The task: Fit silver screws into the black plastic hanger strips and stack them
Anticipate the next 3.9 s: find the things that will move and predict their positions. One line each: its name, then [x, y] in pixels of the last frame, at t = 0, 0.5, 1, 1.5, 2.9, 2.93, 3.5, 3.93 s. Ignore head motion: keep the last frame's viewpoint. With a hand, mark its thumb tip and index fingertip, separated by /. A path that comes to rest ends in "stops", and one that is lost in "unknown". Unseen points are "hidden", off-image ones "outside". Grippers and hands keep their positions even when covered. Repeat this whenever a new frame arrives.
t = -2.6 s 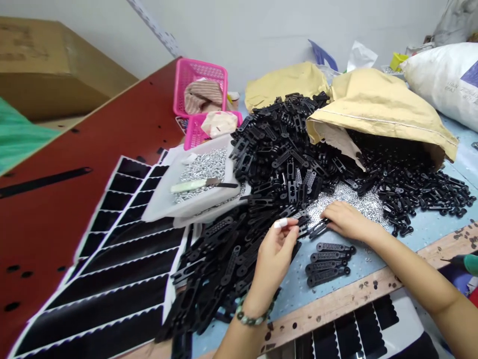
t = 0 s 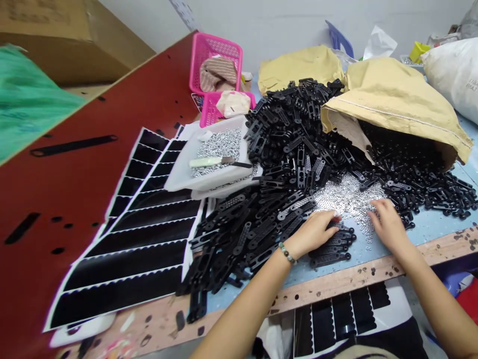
left hand: [338, 226]/[343, 222] [370, 197]/[371, 200] [336, 215]/[339, 214] [343, 237]/[345, 242] [346, 198]/[348, 199] [345, 197]/[347, 198] [352, 199]/[353, 202] [355, 199]/[356, 198]
right hand: [367, 213]/[364, 204] [379, 199]/[375, 200] [350, 224]/[345, 227] [343, 227]/[343, 231] [346, 239]/[341, 241] [346, 239]/[342, 243] [357, 224]/[349, 218] [363, 202]/[359, 203]

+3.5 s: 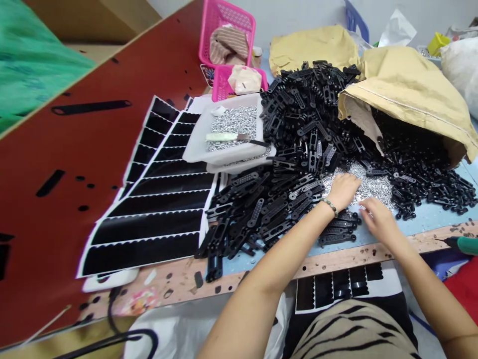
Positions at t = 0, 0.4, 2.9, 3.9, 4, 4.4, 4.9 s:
left hand: [357, 187]/[358, 189] [360, 187]/[360, 187] [344, 235]/[344, 232] [343, 241]/[340, 215] [344, 241]/[341, 215] [344, 241]/[341, 215] [346, 242]/[341, 207]
right hand: [361, 209]/[354, 204] [368, 191]/[363, 191] [399, 237]/[394, 230] [346, 231]/[343, 234] stops

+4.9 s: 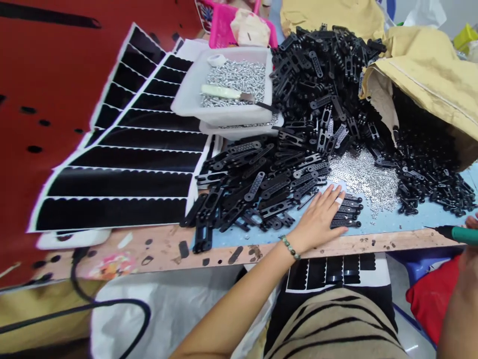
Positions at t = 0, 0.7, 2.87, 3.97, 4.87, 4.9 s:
green electric screwdriver: hidden [422, 189] [422, 212] [420, 225] [425, 227] [425, 226]

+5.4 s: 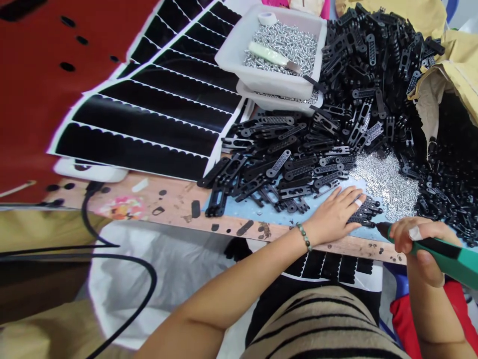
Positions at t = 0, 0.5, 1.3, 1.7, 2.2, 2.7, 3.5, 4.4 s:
green electric screwdriver: [450, 259] [446, 249] outside stops
sheet of black stickers: [332, 267] [332, 267] [332, 267] [336, 263] [340, 276] [364, 311] [331, 268] [328, 255]
black sticker strip: hidden hidden hidden hidden hidden hidden [370, 253] [352, 221]
left hand: [361, 227]/[366, 199] [362, 226]/[367, 200] [373, 275]/[385, 263] [367, 254]/[376, 242] [365, 282]/[368, 277] [377, 300]/[379, 296] [373, 264]/[374, 253] [343, 248]/[349, 232]
right hand: [419, 257]/[414, 244] [395, 243]/[394, 233] [402, 320]/[408, 306] [374, 299]/[379, 281] [385, 280]/[390, 264] [421, 344]/[411, 337] [389, 269]/[385, 249] [358, 219]/[353, 223]

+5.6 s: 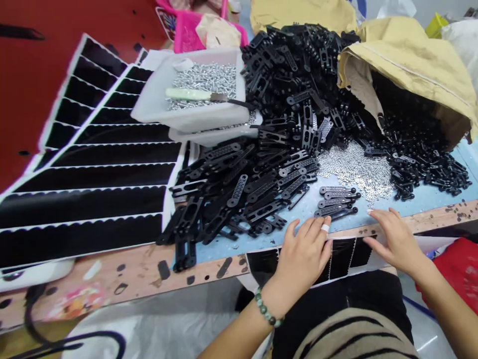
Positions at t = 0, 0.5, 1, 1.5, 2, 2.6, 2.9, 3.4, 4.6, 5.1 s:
sheet of black stickers: [321, 259] [351, 263] [346, 277] [344, 275] [343, 263] [315, 272] [322, 269] stops
black sticker strip: hidden hidden hidden [383, 252] [406, 241] [347, 249] [347, 213] [329, 213] hidden hidden
left hand: [330, 242]/[335, 223] [358, 255]/[358, 261] [373, 263]/[372, 269] [374, 258]/[382, 260] [369, 243]/[370, 234] [338, 257]/[356, 233] [311, 236]/[320, 218] [313, 241]/[323, 222] unknown
right hand: [367, 235]/[363, 218] [387, 254]/[388, 244] [368, 272]/[382, 239] [381, 255]/[370, 255] [408, 245]/[398, 244] [350, 254]/[346, 249] [349, 217]/[350, 204] [334, 210]/[333, 213] unknown

